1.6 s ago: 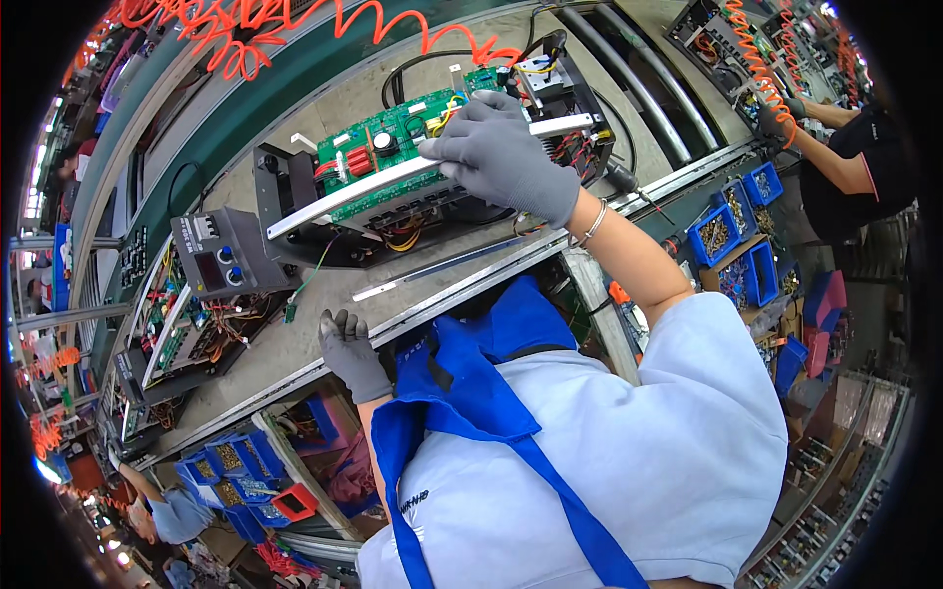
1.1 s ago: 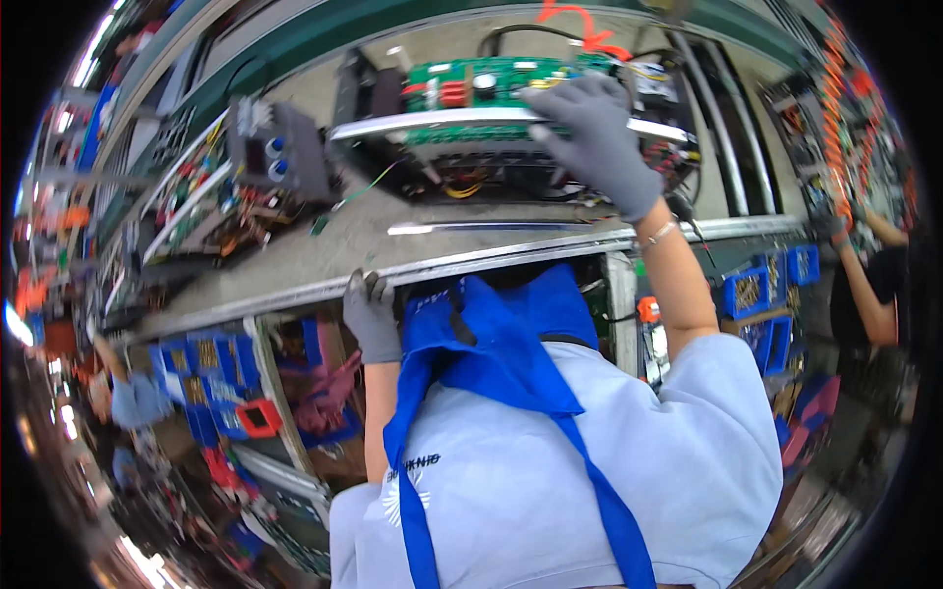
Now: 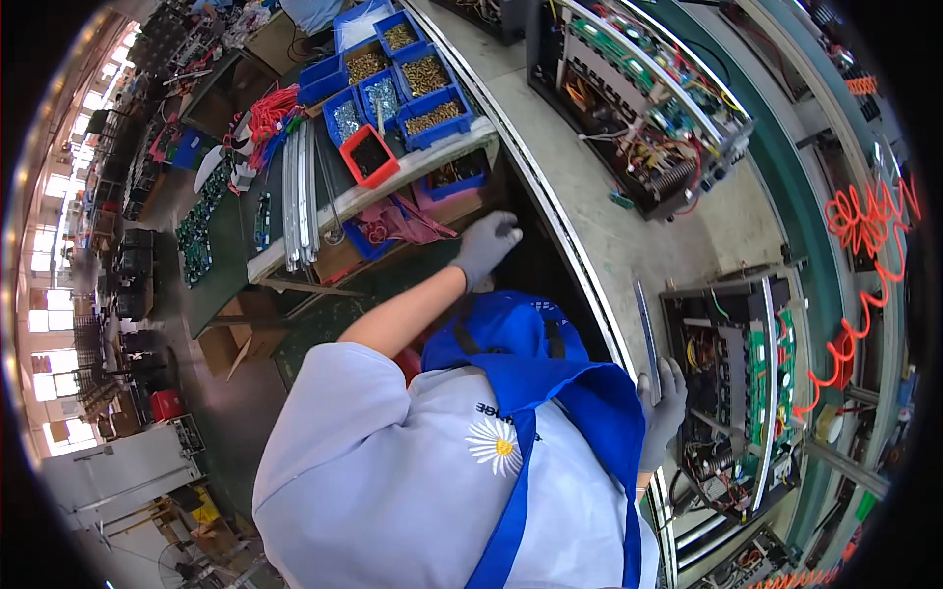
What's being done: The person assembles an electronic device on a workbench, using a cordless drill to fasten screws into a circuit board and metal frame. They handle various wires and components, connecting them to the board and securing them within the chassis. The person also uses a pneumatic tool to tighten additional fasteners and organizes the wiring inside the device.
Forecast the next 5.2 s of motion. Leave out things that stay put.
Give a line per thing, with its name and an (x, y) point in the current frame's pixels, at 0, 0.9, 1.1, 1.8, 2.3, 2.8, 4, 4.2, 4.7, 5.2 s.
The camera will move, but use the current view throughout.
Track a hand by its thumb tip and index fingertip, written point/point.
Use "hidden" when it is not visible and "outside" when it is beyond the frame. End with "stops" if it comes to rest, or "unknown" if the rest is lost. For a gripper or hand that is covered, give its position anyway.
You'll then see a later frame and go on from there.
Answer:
silver metal rail: (771, 390) (771, 390) (771, 390) (771, 390) (771, 390) (771, 390) (771, 390) (768, 402) (761, 411) (766, 399)
small brass standoff: hidden hidden hidden hidden hidden hidden (736, 338) (751, 329) (755, 327) hidden
left hand: (518, 230)/(512, 216) (428, 101)/(444, 95) (430, 95)/(439, 92) (430, 60)/(440, 61) (442, 87)/(440, 78) (429, 64)/(424, 75) (724, 353)/(757, 323) (760, 317)/(784, 312) (749, 313)/(755, 309) (801, 311)/(800, 324)
right hand: (649, 378)/(667, 361) (587, 249)/(612, 230) (583, 250)/(608, 230) (554, 205)/(577, 183) (581, 260)/(604, 242) (578, 236)/(598, 215) (729, 348)/(730, 338) (745, 337)/(745, 334) (749, 332)/(754, 337) (755, 336)/(771, 354)

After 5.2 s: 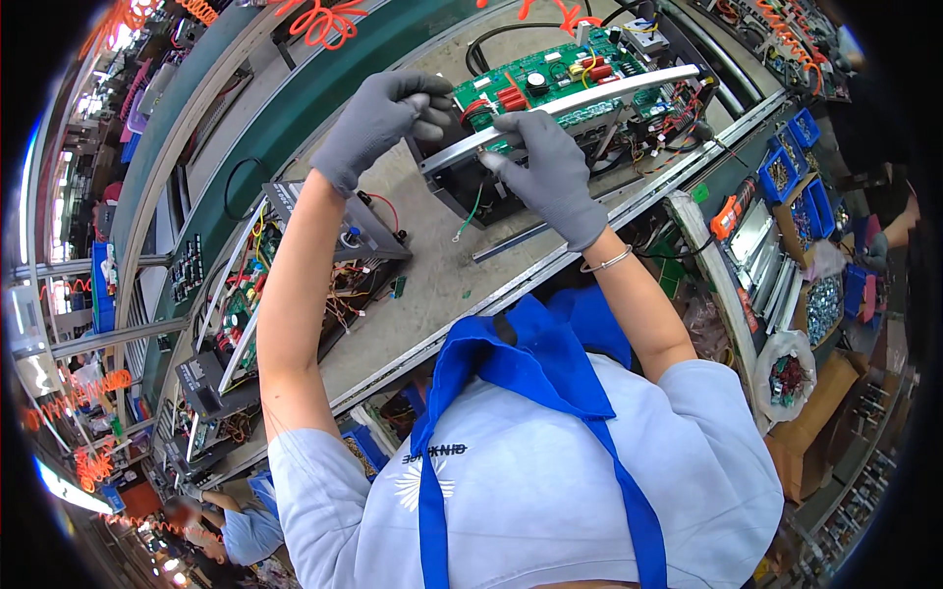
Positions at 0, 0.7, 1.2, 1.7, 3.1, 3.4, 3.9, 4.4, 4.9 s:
pneumatic screwdriver with orange coiled hose: (698, 128) (698, 128) (698, 128) (698, 128) (775, 36) (646, 122) (380, 470) (549, 381) (698, 148)
silver metal rail: (560, 105) (614, 86) (602, 87) (605, 87) (524, 122) stops
small brass standoff: hidden (644, 115) (624, 96) hidden hidden hidden hidden hidden hidden
left hand: (438, 106)/(456, 93) (636, 106)/(629, 72) (609, 101)/(622, 73) (613, 103)/(623, 72) (420, 369)/(406, 366) (398, 477)/(393, 482) (413, 499)/(405, 495) (377, 456)/(367, 442) (492, 233)/(517, 217)
right hand: (489, 157)/(504, 126) (645, 133)/(646, 135) (626, 103)/(628, 109) (618, 97)/(622, 116) (725, 19)/(716, 13) (669, 50)/(632, 24) (436, 542)/(434, 544) (622, 435)/(603, 417) (743, 160)/(739, 91)

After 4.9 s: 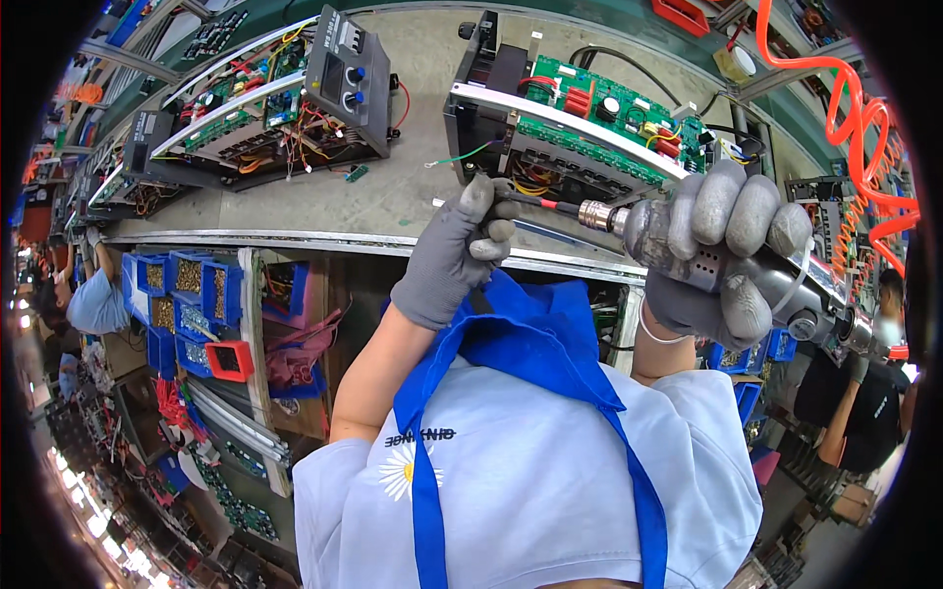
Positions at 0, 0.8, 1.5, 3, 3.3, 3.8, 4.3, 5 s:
pneumatic screwdriver with orange coiled hose: (707, 253) (668, 162) (621, 129) outside outside (434, 4) outside (785, 370)
silver metal rail: (582, 125) (582, 125) (582, 125) (583, 128) (580, 126) (582, 130) (608, 140) (608, 140)
green ground wire with ring terminal: (461, 156) (467, 152) (480, 153) (488, 119) (492, 122) (491, 125) (485, 118) (485, 118)
left hand: (468, 181)/(500, 187) (461, 160)/(460, 153) (486, 152)/(496, 141) (485, 107)/(472, 79) (487, 111)/(474, 89) (486, 110)/(469, 92) (401, 124)/(407, 101) (639, 224)/(638, 229)
right hand: (737, 300)/(786, 244) (724, 211)/(763, 112) (653, 154)/(667, 67) outside outside outside outside (786, 407)/(839, 370)

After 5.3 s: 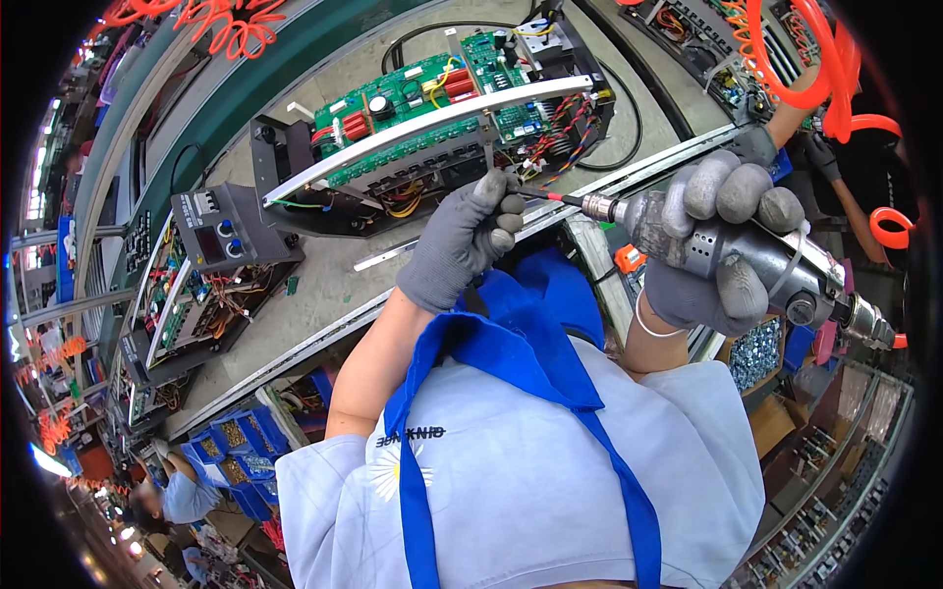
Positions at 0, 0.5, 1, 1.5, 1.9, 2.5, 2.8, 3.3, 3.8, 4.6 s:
pneumatic screwdriver with orange coiled hose: (710, 247) (776, 251) (800, 240) (746, 92) (679, 32) outside (623, 40) (379, 304) (319, 378) (311, 389)
silver metal rail: (424, 122) (424, 122) (450, 121) (467, 117) (467, 121) (452, 128) (368, 136) stops
left hand: (490, 173)/(517, 183) (540, 122)/(575, 174) (553, 88)/(610, 56) (564, 91)/(587, 65) (563, 91)/(585, 66) (559, 89)/(585, 57) (628, 112)/(605, 34) (378, 292)/(361, 273) (264, 454)/(265, 454) (243, 457)/(246, 454)
right hand: (739, 297)/(788, 206) (806, 286)/(858, 228) (817, 283)/(876, 236) (740, 67)/(757, 23) outside outside (615, 31)/outside (356, 304)/(372, 311) (312, 364)/(333, 393) (307, 375)/(331, 399)

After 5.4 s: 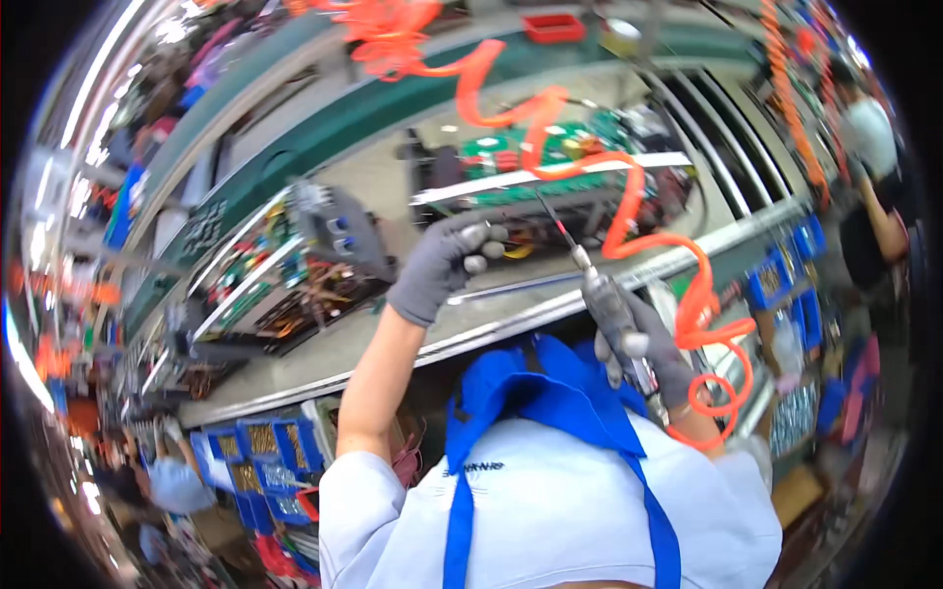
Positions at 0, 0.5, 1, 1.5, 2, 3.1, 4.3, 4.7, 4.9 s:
pneumatic screwdriver with orange coiled hose: (611, 312) (660, 309) (658, 300) (659, 301) (657, 301) (646, 295) (615, 306) (584, 321) (554, 324)
silver metal rail: (548, 172) (584, 173) (585, 176) (584, 180) (581, 180) (583, 159) (587, 167) (563, 170) (566, 173)
left hand: (480, 230)/(496, 214) (615, 148)/(626, 145) (617, 166)/(622, 161) (615, 165)/(621, 163) (614, 164)/(618, 161) (590, 154)/(598, 154) (532, 146)/(551, 123) (500, 153)/(513, 145) (473, 175)/(485, 166)
right hand: (625, 347)/(596, 288) (644, 335)/(654, 281) (638, 330)/(657, 279) (641, 329)/(660, 277) (640, 331)/(663, 274) (631, 310)/(636, 264) (599, 354)/(597, 301) (573, 353)/(579, 299) (543, 358)/(554, 303)

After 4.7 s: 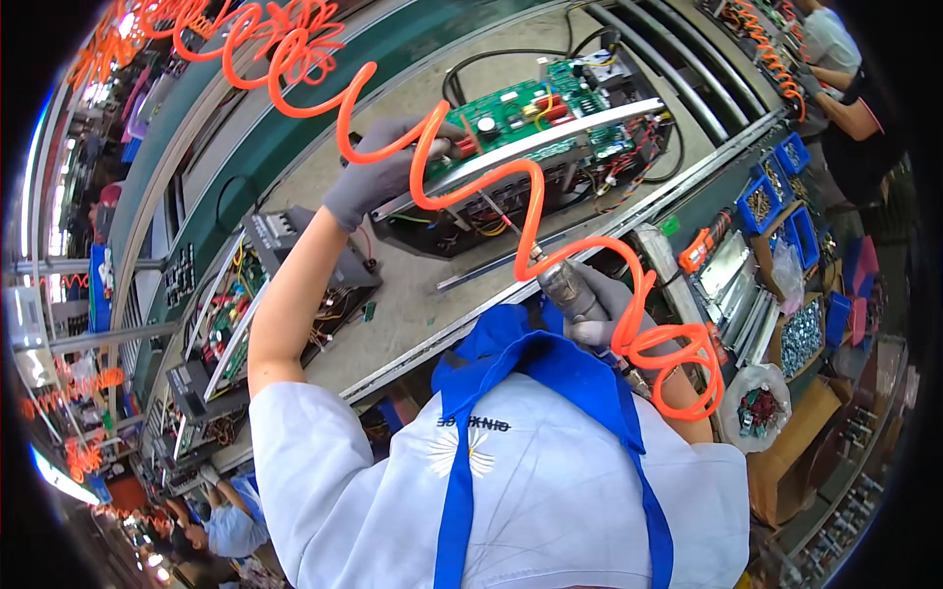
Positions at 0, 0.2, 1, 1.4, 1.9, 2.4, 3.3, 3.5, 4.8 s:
pneumatic screwdriver with orange coiled hose: (575, 297) (544, 308) (513, 315) (501, 323) (496, 323) (491, 318) (420, 374) (408, 380) (331, 368)
silver metal rail: (516, 147) (519, 147) (512, 153) (509, 152) (510, 150) (544, 136) (485, 170) stops
left hand: (442, 149)/(453, 134) (420, 176)/(431, 163) (415, 188)/(425, 175) (417, 193)/(425, 177) (413, 192)/(423, 181) (404, 187)/(414, 181) (398, 363)/(416, 355) (370, 390)/(381, 379) (444, 258)/(395, 247)
right hand: (571, 335)/(564, 274) (543, 348)/(540, 284) (502, 348)/(504, 295) (487, 354)/(499, 294) (482, 352)/(497, 297) (474, 341)/(481, 295) (428, 400)/(422, 360) (396, 375)/(388, 352) (610, 27)/(599, 14)

